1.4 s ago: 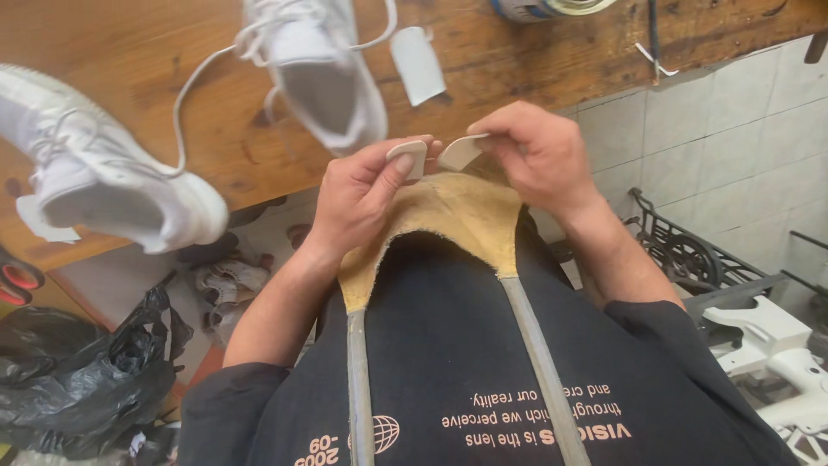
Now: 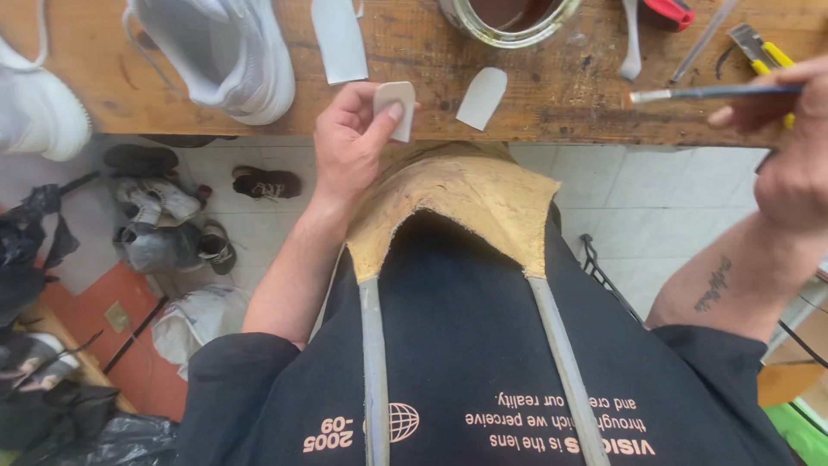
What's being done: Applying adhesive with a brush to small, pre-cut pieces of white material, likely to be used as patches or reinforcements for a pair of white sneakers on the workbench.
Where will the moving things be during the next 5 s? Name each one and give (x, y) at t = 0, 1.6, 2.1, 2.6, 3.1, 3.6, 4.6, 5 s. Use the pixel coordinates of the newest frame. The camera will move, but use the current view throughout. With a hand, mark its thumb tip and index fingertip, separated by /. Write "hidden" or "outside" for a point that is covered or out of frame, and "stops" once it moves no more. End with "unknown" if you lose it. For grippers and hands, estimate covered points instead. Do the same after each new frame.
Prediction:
white rounded patch: (395, 110) (398, 120) (394, 115) (397, 114) (417, 125) (412, 122) (395, 96) (398, 86)
thin black-handled brush: (724, 92) hidden hidden hidden (504, 137) (484, 133) (485, 102) (448, 97)
left hand: (398, 108)/(395, 99) (393, 117)/(391, 99) (399, 125)/(388, 94) (401, 132)/(385, 90) (418, 146)/(406, 99) (415, 142)/(401, 96) (387, 128)/(386, 115) (396, 142)/(413, 116)

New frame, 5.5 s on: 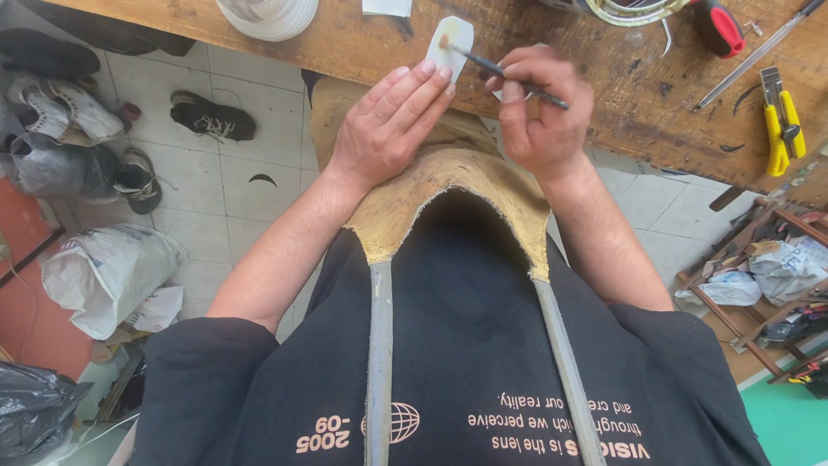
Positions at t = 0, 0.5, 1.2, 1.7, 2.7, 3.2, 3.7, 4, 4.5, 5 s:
thin black-handled brush: (505, 75) (509, 60) (493, 80) (506, 74) (534, 85) hidden hidden hidden (563, 119) (523, 72)
right hand: (516, 73)/(514, 71) (516, 69)/(516, 64) (503, 79)/(502, 75) (508, 75)/(508, 75) (536, 93)/(536, 90) outside unknown

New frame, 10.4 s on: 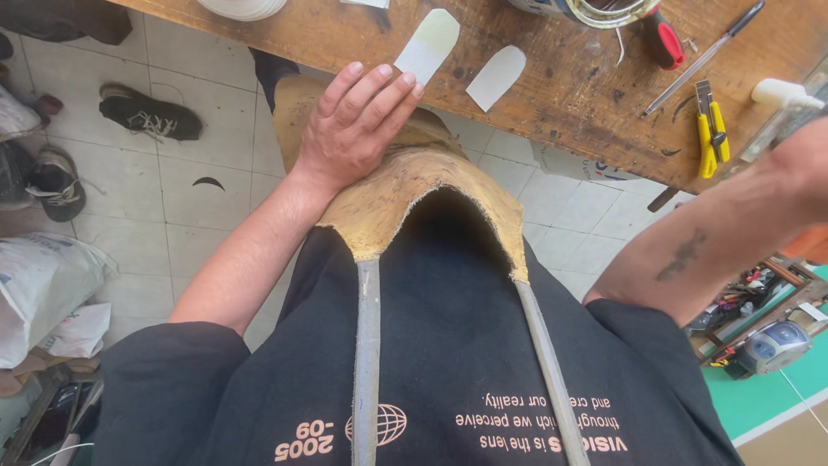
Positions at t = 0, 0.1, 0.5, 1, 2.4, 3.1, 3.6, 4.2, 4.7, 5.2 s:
thin black-handled brush: hidden hidden (488, 98) (468, 86) (476, 74) (467, 82) (488, 72) (757, 31) hidden hidden

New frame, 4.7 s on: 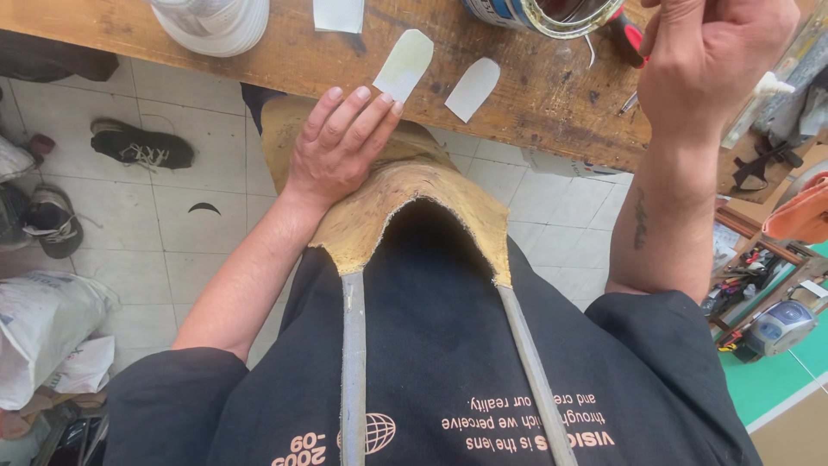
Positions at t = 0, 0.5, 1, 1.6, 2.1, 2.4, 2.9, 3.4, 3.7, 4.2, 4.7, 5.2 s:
thin black-handled brush: hidden hidden hidden (466, 105) (462, 98) (463, 100) (476, 96) (459, 104) (487, 113) hidden hidden hidden
right hand: outside/(656, 43) outside/(760, 10) (775, 201)/(743, 192) (475, 107)/(471, 102) (478, 99)/(474, 93) (479, 100)/(475, 96) (483, 107)/(479, 103) (472, 107)/(466, 105) (503, 116)/(489, 116) outside outside/(688, 29) unknown

